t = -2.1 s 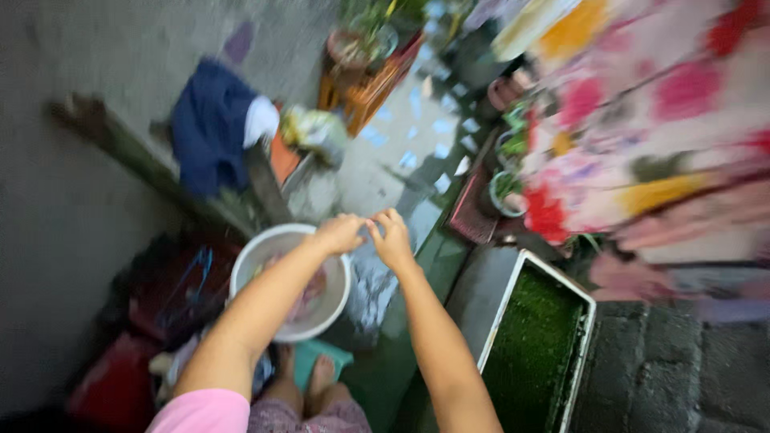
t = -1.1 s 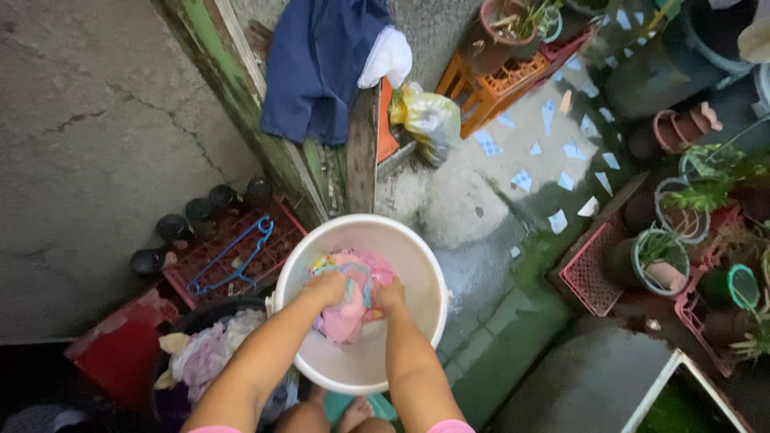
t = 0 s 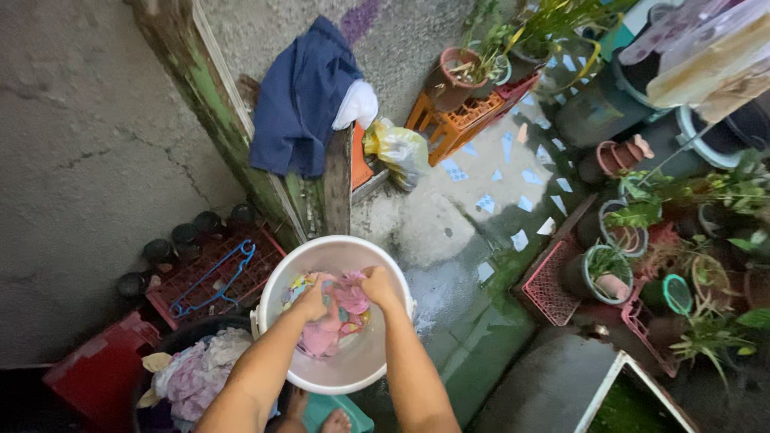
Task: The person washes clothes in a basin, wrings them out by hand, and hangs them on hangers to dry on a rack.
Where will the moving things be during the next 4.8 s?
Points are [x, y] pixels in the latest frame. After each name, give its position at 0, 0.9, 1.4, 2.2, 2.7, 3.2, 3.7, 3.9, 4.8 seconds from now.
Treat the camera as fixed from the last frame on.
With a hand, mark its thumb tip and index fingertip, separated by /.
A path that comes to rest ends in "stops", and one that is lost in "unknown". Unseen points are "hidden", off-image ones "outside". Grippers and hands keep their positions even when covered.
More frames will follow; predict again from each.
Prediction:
pink shirt with red neckline: [349, 292] [367, 287] [368, 281] [618, 190] [608, 199] [581, 219] [536, 194] [542, 219] [527, 206]
left hand: [327, 305]/[334, 273] [366, 302]/[366, 266] [367, 237]/[371, 242] [658, 197]/[637, 177] [662, 203]/[634, 196] [623, 180]/[605, 193] [505, 171]/[499, 164] [501, 196]/[498, 162] [556, 176]/[552, 158]
right hand: [352, 280]/[360, 282] [396, 267]/[357, 269] [377, 252]/[377, 253] [675, 184]/[584, 161] [604, 209]/[583, 196] [616, 212]/[581, 203] [654, 164]/[611, 162] [648, 132]/[611, 144] [661, 128]/[622, 169]

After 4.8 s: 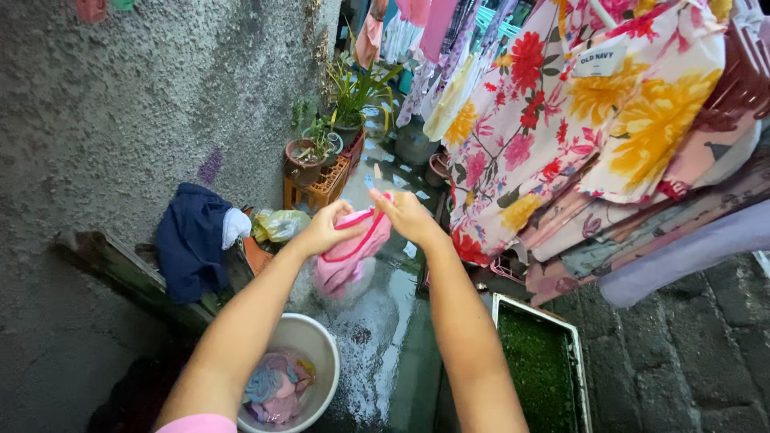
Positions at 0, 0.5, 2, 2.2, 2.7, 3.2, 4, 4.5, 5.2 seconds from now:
pink shirt with red neckline: [349, 253] [350, 237] [348, 249] [353, 248] [341, 248] [334, 241] [300, 235] [296, 212] [297, 205]
left hand: [358, 229]/[352, 220] [329, 199]/[335, 189] [295, 206]/[293, 205] [308, 214]/[306, 207] [302, 191]/[296, 190] [309, 186]/[311, 189] [305, 163]/[312, 169] [310, 168]/[318, 132] [332, 132]/[316, 82]
right hand: [374, 196]/[379, 215] [395, 225]/[382, 223] [393, 229]/[395, 207] [399, 226]/[401, 210] [399, 225]/[400, 209] [387, 225]/[390, 216] [350, 175]/[349, 165] [242, 15]/outside outside

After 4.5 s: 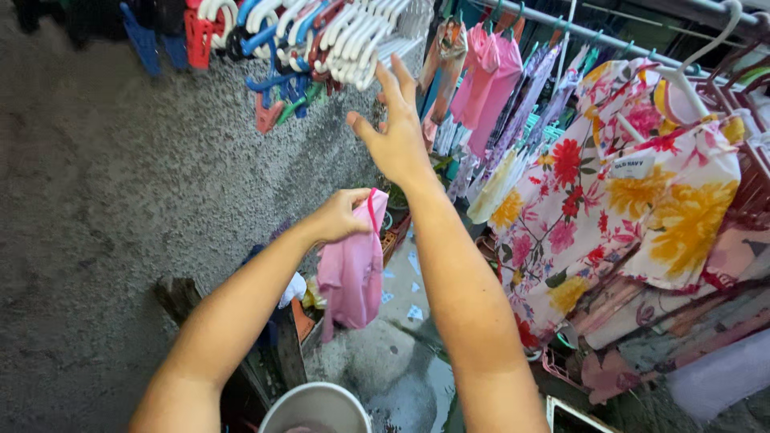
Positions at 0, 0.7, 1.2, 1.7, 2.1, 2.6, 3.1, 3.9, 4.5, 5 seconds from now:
pink shirt with red neckline: [354, 265] [358, 256] [387, 264] [375, 258] [362, 273] [323, 307] [341, 337] [341, 349] [346, 336] [337, 326]
white plastic hanger: [397, 42] [455, 52] [485, 52] [538, 64] [482, 207] [416, 274] [408, 294] [387, 290] [367, 290] [358, 278]
left hand: [371, 229]/[380, 202] [394, 201]/[386, 164] [409, 205]/[401, 171] [406, 209]/[404, 173] [378, 230]/[380, 204] [358, 287]/[363, 252] [365, 307]/[376, 286] [357, 299]/[348, 303] [328, 298]/[330, 299] [327, 288]/[329, 288]
right hand: [349, 120]/[377, 58] [472, 67]/[475, 70] [508, 98]/[524, 80] [587, 137]/[602, 120] [559, 256]/[562, 242] [498, 287]/[488, 276] [489, 299]/[476, 288] [413, 330]/[409, 323] [443, 299]/[440, 290] [408, 293]/[405, 269]

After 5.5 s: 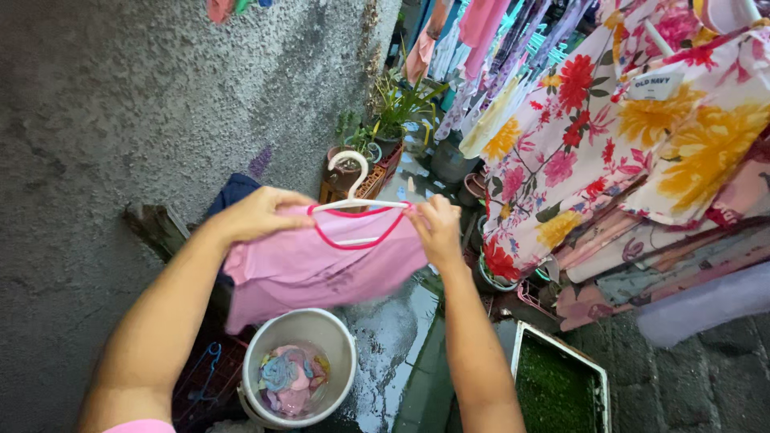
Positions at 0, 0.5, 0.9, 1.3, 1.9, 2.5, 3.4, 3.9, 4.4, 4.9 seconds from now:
pink shirt with red neckline: [325, 265] [370, 248] [364, 234] [342, 254] [326, 235] [387, 230] [586, 124] [615, 135] [594, 163] [594, 163]
white plastic hanger: [351, 210] [397, 200] [397, 181] [360, 190] [348, 178] [415, 144] [738, 30] outside [707, 45] [707, 45]
left hand: [304, 223]/[309, 208] [264, 180]/[271, 176] [250, 154]/[246, 140] [324, 183]/[322, 178] [312, 172]/[307, 166] [390, 160]/[376, 114] [598, 206]/[635, 134] [622, 195]/[675, 170] [537, 224]/[565, 184] [375, 263]/[385, 255]
right hand: [406, 215]/[415, 210] [451, 215]/[460, 215] [450, 209]/[459, 211] [411, 212]/[420, 207] [427, 225]/[431, 202] [476, 211]/[480, 206] [720, 106]/[737, 95] [753, 130]/outside [530, 200]/[536, 177] [363, 255]/[365, 255]

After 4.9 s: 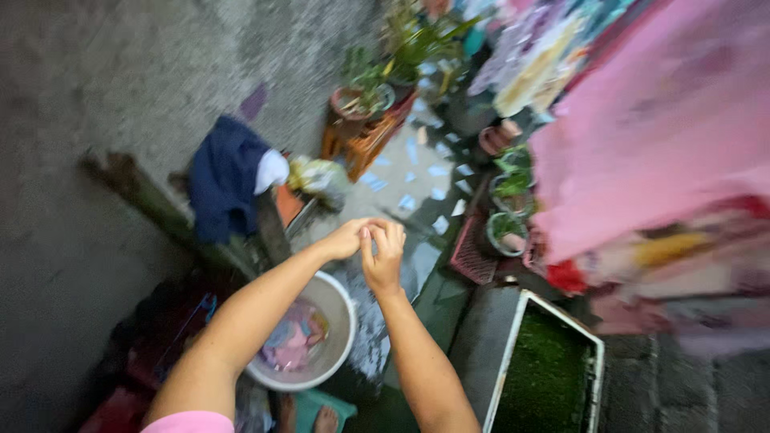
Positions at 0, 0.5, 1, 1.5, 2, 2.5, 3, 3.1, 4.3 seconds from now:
yellow multicolored garment: [319, 322] [319, 322] [319, 322] [319, 322] [295, 312] [335, 291] [403, 262] [405, 261] [483, 232]
pink garment with blue trim: [289, 343] [284, 341] [299, 334] [294, 337] [302, 366] stops
left hand: [375, 235]/[387, 225] [299, 316]/[304, 317] [293, 328]/[291, 321] [301, 323]/[294, 316] [311, 335]/[289, 296] [320, 290]/[319, 286] [386, 240]/[378, 234] [392, 233]/[391, 234] [488, 229]/[479, 232]
right hand: [363, 231]/[365, 231] [301, 316]/[303, 315] [314, 319]/[320, 319] [311, 323]/[320, 323] [287, 302]/[293, 301] [362, 262]/[361, 265] [424, 237]/[411, 234] [422, 233]/[418, 233] [476, 236]/[463, 232]

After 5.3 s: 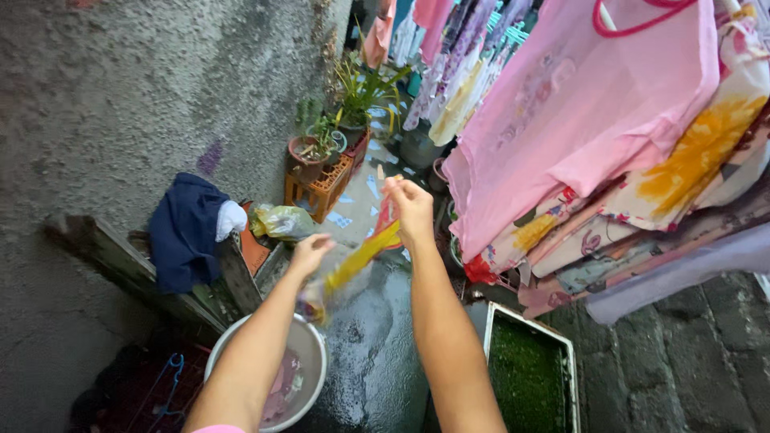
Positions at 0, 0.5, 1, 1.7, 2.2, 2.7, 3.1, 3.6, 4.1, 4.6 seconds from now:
yellow multicolored garment: [359, 259] [372, 244] [353, 256] [349, 252] [337, 254] [345, 238] [335, 262] [333, 275] [333, 266] [337, 270]
left hand: [334, 242]/[331, 234] [355, 212]/[354, 218] [367, 252]/[358, 244] [301, 204]/[300, 199] [291, 202]/[292, 197] [308, 225]/[305, 200] [300, 231]/[305, 213] [293, 250]/[299, 233] [289, 234]/[295, 222] [298, 242]/[300, 211]
right hand: [390, 181]/[385, 190] [369, 190]/[372, 192] [385, 198]/[379, 193] [396, 238]/[395, 230] [381, 253]/[379, 239] [397, 223]/[393, 214] [378, 251]/[375, 252] [402, 253]/[401, 249] [390, 256]/[386, 253] [386, 267]/[377, 259]

